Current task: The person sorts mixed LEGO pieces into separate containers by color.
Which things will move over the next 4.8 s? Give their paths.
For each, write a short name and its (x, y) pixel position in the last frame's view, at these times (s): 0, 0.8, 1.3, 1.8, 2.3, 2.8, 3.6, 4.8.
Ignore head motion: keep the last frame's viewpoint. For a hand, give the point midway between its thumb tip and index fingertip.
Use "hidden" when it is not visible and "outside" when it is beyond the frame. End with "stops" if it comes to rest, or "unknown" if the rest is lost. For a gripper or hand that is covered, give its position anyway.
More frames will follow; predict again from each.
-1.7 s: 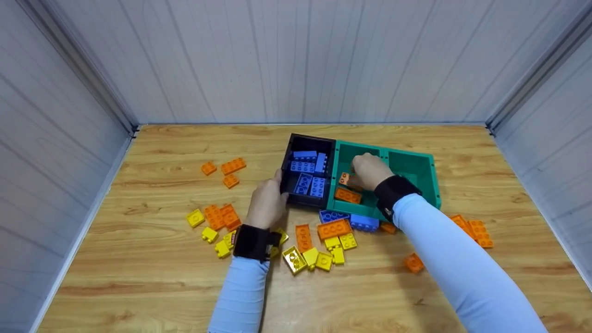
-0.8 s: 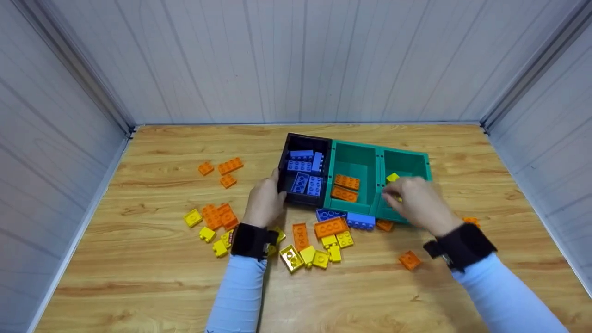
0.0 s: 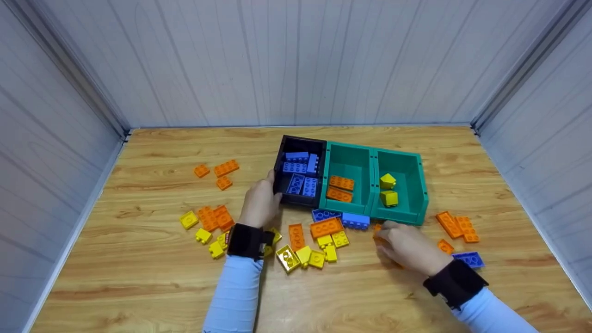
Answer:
small orange brick: (377, 228) (377, 234) (353, 182) (354, 186) (358, 188) stops
small square orange brick: (404, 259) (404, 259) (404, 259) (404, 259) (404, 259) (404, 259) (402, 261) (356, 190)
right hand: (374, 241) (367, 236) (345, 185) (350, 187) (371, 166) (405, 183) (392, 264) (351, 193)

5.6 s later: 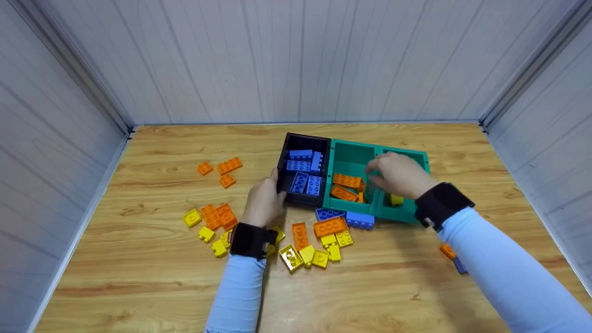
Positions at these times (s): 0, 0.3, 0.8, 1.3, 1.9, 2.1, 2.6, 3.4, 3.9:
long orange brick: (300, 235) (300, 235) (300, 235) (300, 235) (300, 235) (300, 235) (303, 239) (358, 181) (365, 169)
left hand: (277, 177) (277, 177) (277, 177) (277, 177) (275, 191) (292, 215) (300, 238) (354, 182) (358, 166)
right hand: (365, 175) (400, 155) (427, 165) (422, 174) (425, 169) (423, 175) stops

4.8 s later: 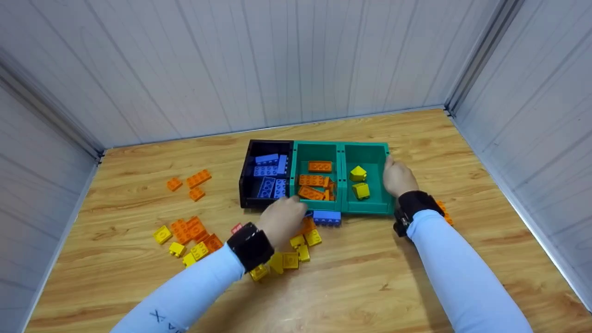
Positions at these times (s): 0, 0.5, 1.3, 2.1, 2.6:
long orange brick: (309, 225) (306, 224) (307, 212) (327, 163) (321, 171)
left hand: (302, 217) (295, 222) (302, 214) (320, 170) (316, 160)

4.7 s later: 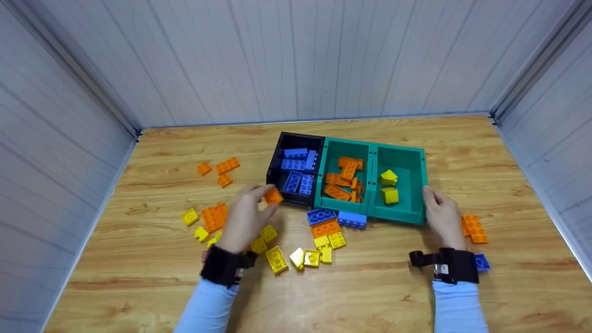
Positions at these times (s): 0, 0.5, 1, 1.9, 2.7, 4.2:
small square orange brick: (273, 196) (338, 182) (338, 187) (330, 192) stops
rectangular orange brick: (239, 234) (239, 234) (239, 234) (239, 234) (239, 235) (317, 193)
left hand: (274, 195) (339, 188) (339, 189) (227, 199) (237, 206) (321, 190)

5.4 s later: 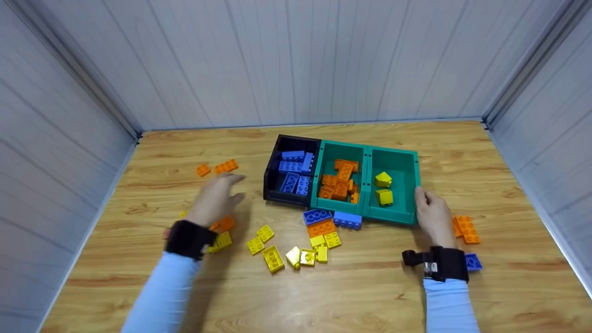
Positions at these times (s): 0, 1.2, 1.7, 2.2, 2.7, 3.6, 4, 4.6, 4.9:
long orange brick: (226, 223) (226, 219) (283, 190) (350, 186) stops
long blue brick: (317, 216) (317, 216) (317, 216) (317, 216) (317, 216) (317, 216) (318, 216) (310, 224) (295, 203)
left hand: (243, 185) (232, 215) (289, 185) (348, 185) (352, 182) (306, 211) (311, 220) (301, 227) (286, 209)

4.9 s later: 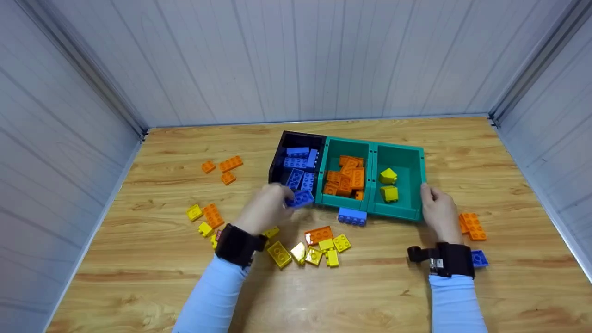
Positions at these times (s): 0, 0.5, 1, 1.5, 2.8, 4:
long blue brick: (300, 199) (293, 177) (291, 179) (285, 176) stops
long orange brick: (213, 216) (213, 216) (213, 216) (213, 216) (222, 211) (337, 168)
left hand: (291, 205) (283, 170) (286, 174) (268, 176) (225, 208) (337, 169)

